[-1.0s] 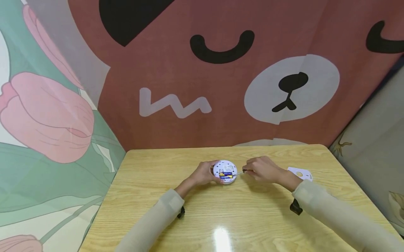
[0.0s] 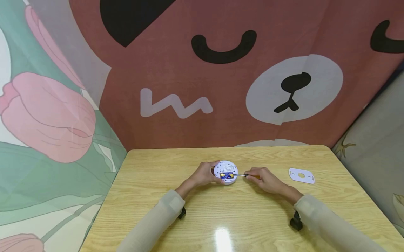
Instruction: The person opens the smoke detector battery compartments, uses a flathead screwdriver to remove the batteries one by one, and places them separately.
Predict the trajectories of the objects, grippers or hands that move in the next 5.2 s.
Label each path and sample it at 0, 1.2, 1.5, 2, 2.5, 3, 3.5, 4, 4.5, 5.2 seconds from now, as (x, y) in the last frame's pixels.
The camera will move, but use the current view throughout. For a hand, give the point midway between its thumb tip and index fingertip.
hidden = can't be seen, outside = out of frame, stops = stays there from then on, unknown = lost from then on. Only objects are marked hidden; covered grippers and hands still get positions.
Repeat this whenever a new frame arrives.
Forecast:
yellow-handled screwdriver: (247, 175) (248, 174) (249, 172) (253, 169) (256, 166) (256, 163) (255, 160) (252, 160) (247, 161) (241, 162)
blue and yellow battery: (227, 177) (227, 177) (228, 177) (229, 177) (229, 176) (230, 172) (228, 168) (227, 166) (224, 165) (223, 166)
right hand: (247, 177) (247, 176) (249, 173) (253, 170) (257, 168) (258, 166) (258, 163) (256, 162) (251, 162) (246, 163)

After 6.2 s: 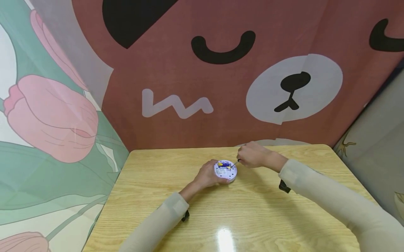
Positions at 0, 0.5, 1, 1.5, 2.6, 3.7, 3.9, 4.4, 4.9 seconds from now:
yellow-handled screwdriver: (238, 162) (236, 162) (236, 162) (240, 162) (244, 167) (244, 168) (244, 168) (246, 166) (251, 161)

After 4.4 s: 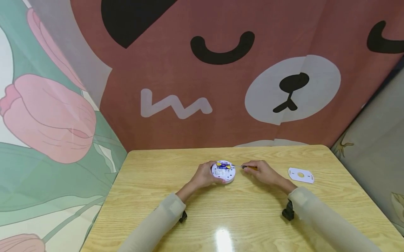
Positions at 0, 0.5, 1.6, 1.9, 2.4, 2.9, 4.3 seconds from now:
yellow-handled screwdriver: (245, 167) (250, 162) (251, 153) (251, 153) (251, 154) (252, 154) (255, 155)
right hand: (245, 168) (249, 163) (250, 155) (251, 154) (251, 155) (252, 155) (243, 153)

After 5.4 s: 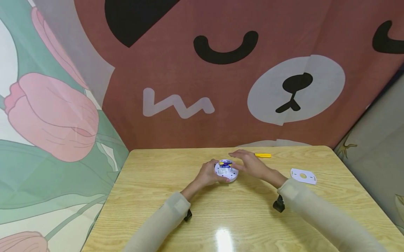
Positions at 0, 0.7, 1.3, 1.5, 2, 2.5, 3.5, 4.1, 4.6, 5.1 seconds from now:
blue and yellow battery: (226, 166) (227, 166) (228, 166) (228, 166) (229, 166) (230, 166) (233, 166) (236, 165) (242, 163) (251, 162)
right hand: (231, 161) (228, 164) (228, 165) (228, 165) (228, 166) (229, 166) (231, 167) (234, 166) (240, 165) (250, 163)

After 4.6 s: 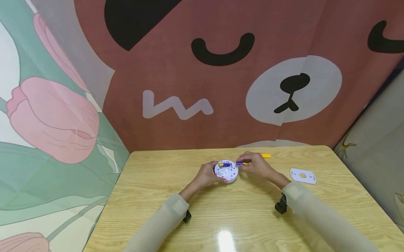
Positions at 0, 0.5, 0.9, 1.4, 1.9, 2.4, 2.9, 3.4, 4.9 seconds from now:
blue and yellow battery: (242, 164) (250, 162) (256, 159) (263, 158) (270, 158) (276, 157) (279, 157) (283, 158) (284, 160)
right hand: (240, 165) (249, 163) (255, 161) (262, 159) (269, 159) (274, 158) (278, 158) (282, 159) (282, 161)

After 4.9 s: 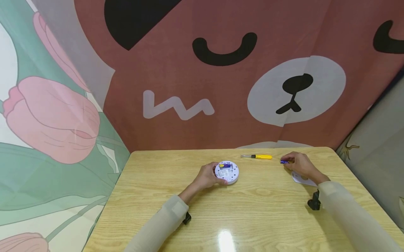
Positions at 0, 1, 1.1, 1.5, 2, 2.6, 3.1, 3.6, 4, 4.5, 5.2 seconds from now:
right hand: (284, 163) (277, 157) (276, 157) (272, 157) (267, 156) (258, 157) (251, 158) (243, 160) (237, 162) (231, 163) (226, 166)

